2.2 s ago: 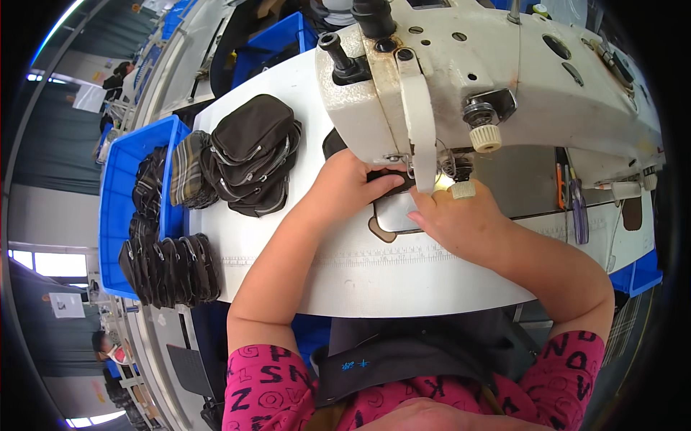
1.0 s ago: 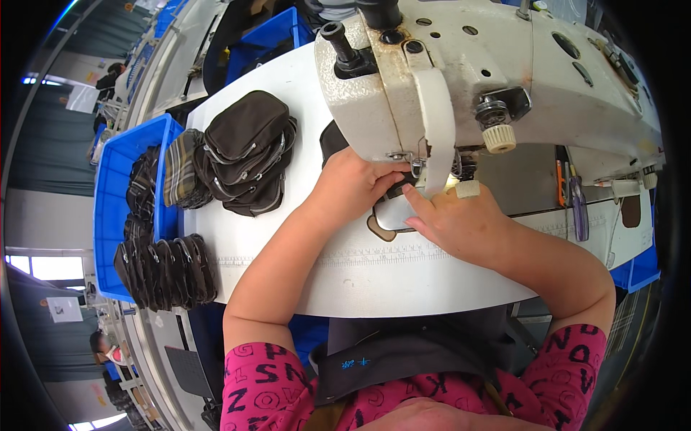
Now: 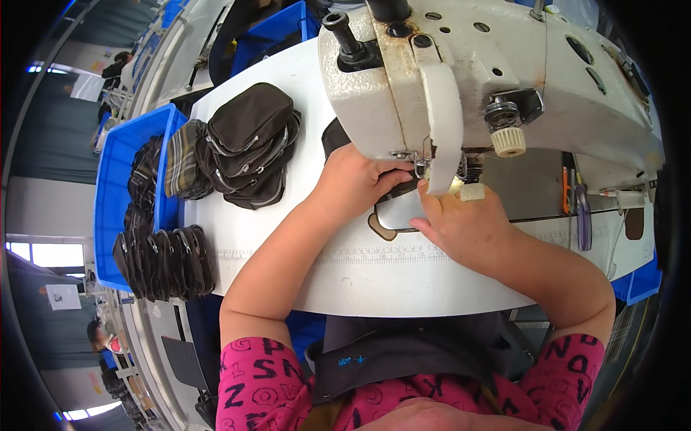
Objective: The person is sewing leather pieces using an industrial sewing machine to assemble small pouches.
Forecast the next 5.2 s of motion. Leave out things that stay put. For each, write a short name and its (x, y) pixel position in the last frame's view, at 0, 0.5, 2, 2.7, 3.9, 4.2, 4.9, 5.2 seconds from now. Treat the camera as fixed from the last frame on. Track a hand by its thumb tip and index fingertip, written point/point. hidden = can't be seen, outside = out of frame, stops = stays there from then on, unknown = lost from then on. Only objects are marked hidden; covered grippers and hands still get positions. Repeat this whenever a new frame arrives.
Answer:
dark brown zippered pouch: (367, 158) (364, 155) (361, 172) (362, 175) (369, 189) stops
left hand: (401, 180)/(405, 167) (401, 174)/(404, 155) (390, 192)/(408, 179) (389, 195)/(408, 182) (383, 234)/(406, 186) (388, 226)/(412, 190) (392, 233)/(420, 200) (396, 239)/(426, 196)
right hand: (416, 226)/(424, 187) (418, 215)/(428, 182) (410, 234)/(413, 196) (412, 233)/(416, 197) (427, 242)/(420, 215) (426, 243)/(425, 222) (429, 249)/(427, 225) (431, 249)/(431, 224)

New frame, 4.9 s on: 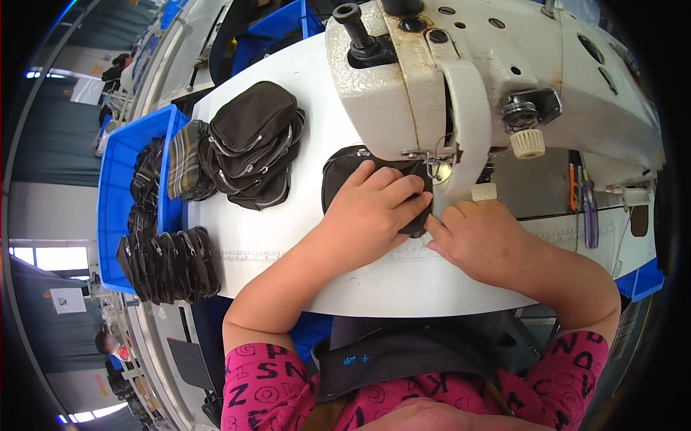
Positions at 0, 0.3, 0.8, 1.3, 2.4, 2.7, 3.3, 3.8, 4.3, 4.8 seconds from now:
dark brown zippered pouch: (378, 191) (380, 191) (375, 173) (374, 166) (370, 171) (373, 169) stops
left hand: (400, 232)/(428, 199) (404, 238)/(434, 195) (406, 212)/(419, 170) (400, 189)/(414, 173) (399, 194)/(399, 179) (404, 195)/(397, 175) (410, 181)/(412, 167) (411, 182)/(417, 163) (413, 177)/(417, 164) (401, 185)/(417, 168)
right hand: (437, 248)/(435, 223) (439, 248)/(439, 223) (436, 229)/(439, 193) (433, 232)/(434, 204) (448, 222)/(433, 204) (443, 192)/(431, 178) (437, 189)/(438, 188) (434, 184)/(433, 176) (434, 183)/(438, 181) (432, 191)/(434, 187)

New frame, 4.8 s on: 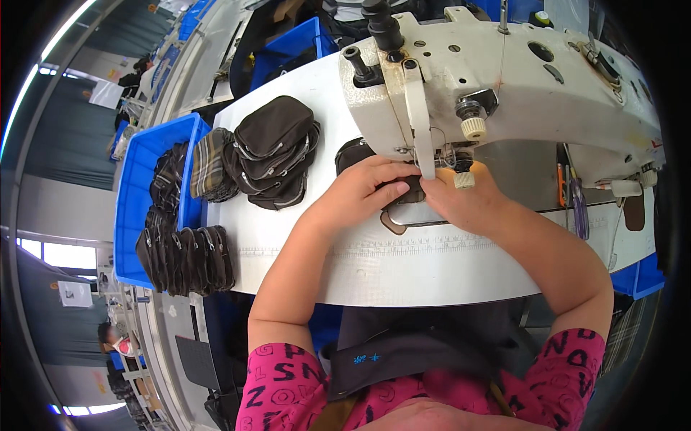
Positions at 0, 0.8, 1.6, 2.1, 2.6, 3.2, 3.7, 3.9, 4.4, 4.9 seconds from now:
dark brown zippered pouch: (380, 172) (380, 171) (380, 174) (377, 166) (377, 165) (377, 163) (372, 160) stops
left hand: (403, 187)/(416, 173) (408, 196)/(421, 186) (403, 198)/(422, 186) (405, 188)/(418, 174) (408, 180)/(414, 172) (410, 183)/(414, 173) (407, 178)/(411, 168) stops
right hand: (431, 193)/(433, 190) (424, 229)/(436, 216) (433, 229)/(424, 206) (425, 218)/(428, 193) (420, 223)/(421, 190) (420, 224)/(420, 193) (418, 216)/(422, 184) (417, 217)/(423, 184) (418, 215)/(423, 182) (419, 212)/(424, 181)

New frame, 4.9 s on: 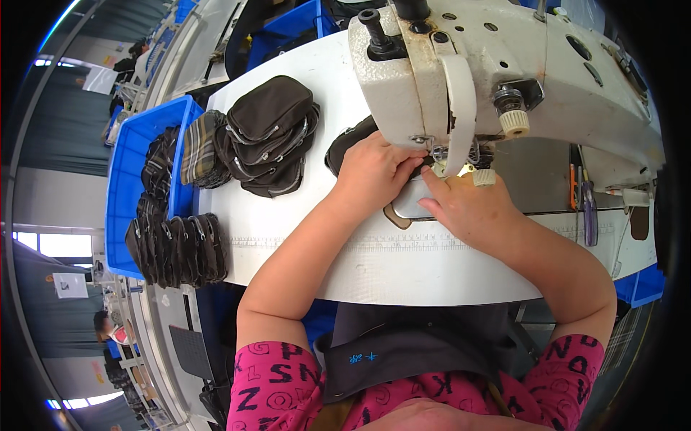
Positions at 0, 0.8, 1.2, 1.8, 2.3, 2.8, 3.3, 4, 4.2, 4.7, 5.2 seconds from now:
dark brown zippered pouch: (374, 147) (381, 170) (378, 177) (388, 185) (386, 183) (392, 191) (395, 192) (393, 185) (394, 186) (397, 187) (394, 173)
left hand: (414, 163)/(419, 155) (404, 199)/(401, 180) (413, 190)/(423, 174) (405, 165)/(408, 154) (408, 169)/(422, 164) (410, 188)/(423, 169) (421, 202)/(424, 165) (405, 220)/(426, 186) (409, 223)/(429, 186) (420, 221)/(433, 181) (416, 210)/(424, 169)
right hand: (424, 204)/(431, 171) (450, 206)/(429, 181) (444, 215)/(429, 193) (447, 216)/(435, 193) (448, 214)/(436, 193) (454, 220)/(442, 197) (460, 217)/(448, 195) (459, 226)/(442, 199) (456, 233)/(438, 209) (461, 231)/(444, 206) (461, 216)/(442, 189)

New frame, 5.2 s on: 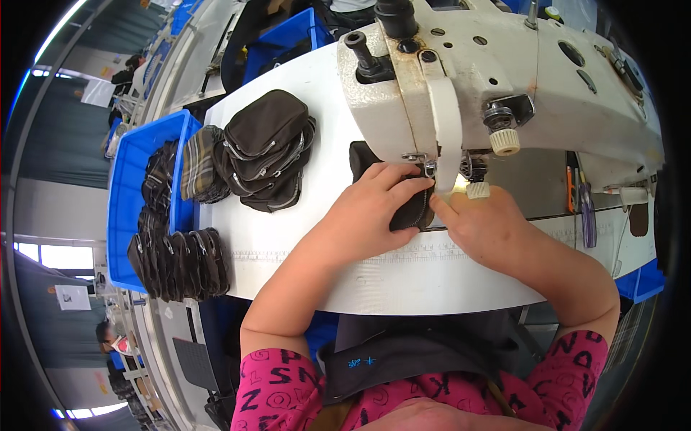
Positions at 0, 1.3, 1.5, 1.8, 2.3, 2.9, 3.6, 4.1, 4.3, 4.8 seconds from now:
dark brown zippered pouch: (391, 184) (391, 176) (390, 170) (389, 171) (386, 173) (387, 175) (389, 169) (383, 159) stops
left hand: (414, 221)/(421, 179) (398, 198)/(426, 174) (403, 195)/(419, 172) (409, 202)/(412, 181) (407, 201)/(422, 183) (415, 208)/(427, 194) (409, 212)/(428, 191) (412, 196)/(429, 177) (408, 196)/(425, 180) (406, 196)/(423, 184)
right hand: (459, 224)/(439, 198) (455, 224)/(433, 200) (456, 219)/(434, 193) (451, 218)/(422, 197) (447, 226)/(429, 199) (446, 232)/(430, 210) (448, 233)/(438, 215) (449, 214)/(435, 193) (449, 220)/(430, 198) (445, 221)/(428, 195)

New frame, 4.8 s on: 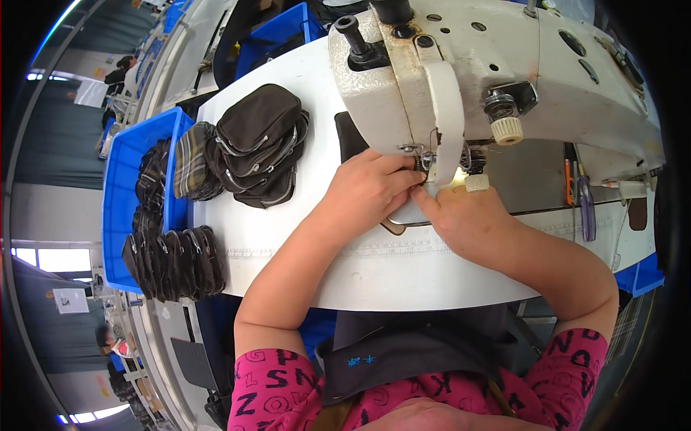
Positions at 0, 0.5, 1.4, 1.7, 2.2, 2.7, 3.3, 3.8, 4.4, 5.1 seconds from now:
dark brown zippered pouch: (378, 151) (371, 155) (369, 156) (369, 154) (366, 162) (366, 168) (363, 172) (365, 173) (371, 178) (371, 177)
left hand: (402, 190)/(419, 177) (408, 189)/(421, 173) (399, 191)/(420, 174) (404, 196)/(424, 177) (410, 198)/(420, 171) (391, 193)/(410, 173) (405, 191)/(414, 175) (406, 197)/(417, 184) (413, 203)/(421, 190) (410, 203)/(422, 184)
right hand: (442, 215)/(424, 189) (444, 215)/(423, 185) (443, 215)/(424, 188) (445, 217)/(425, 188) (451, 209)/(429, 180) (447, 211)/(427, 180) (438, 217)/(421, 194) (438, 218)/(428, 203) (446, 216)/(433, 202) (450, 216)/(433, 198)

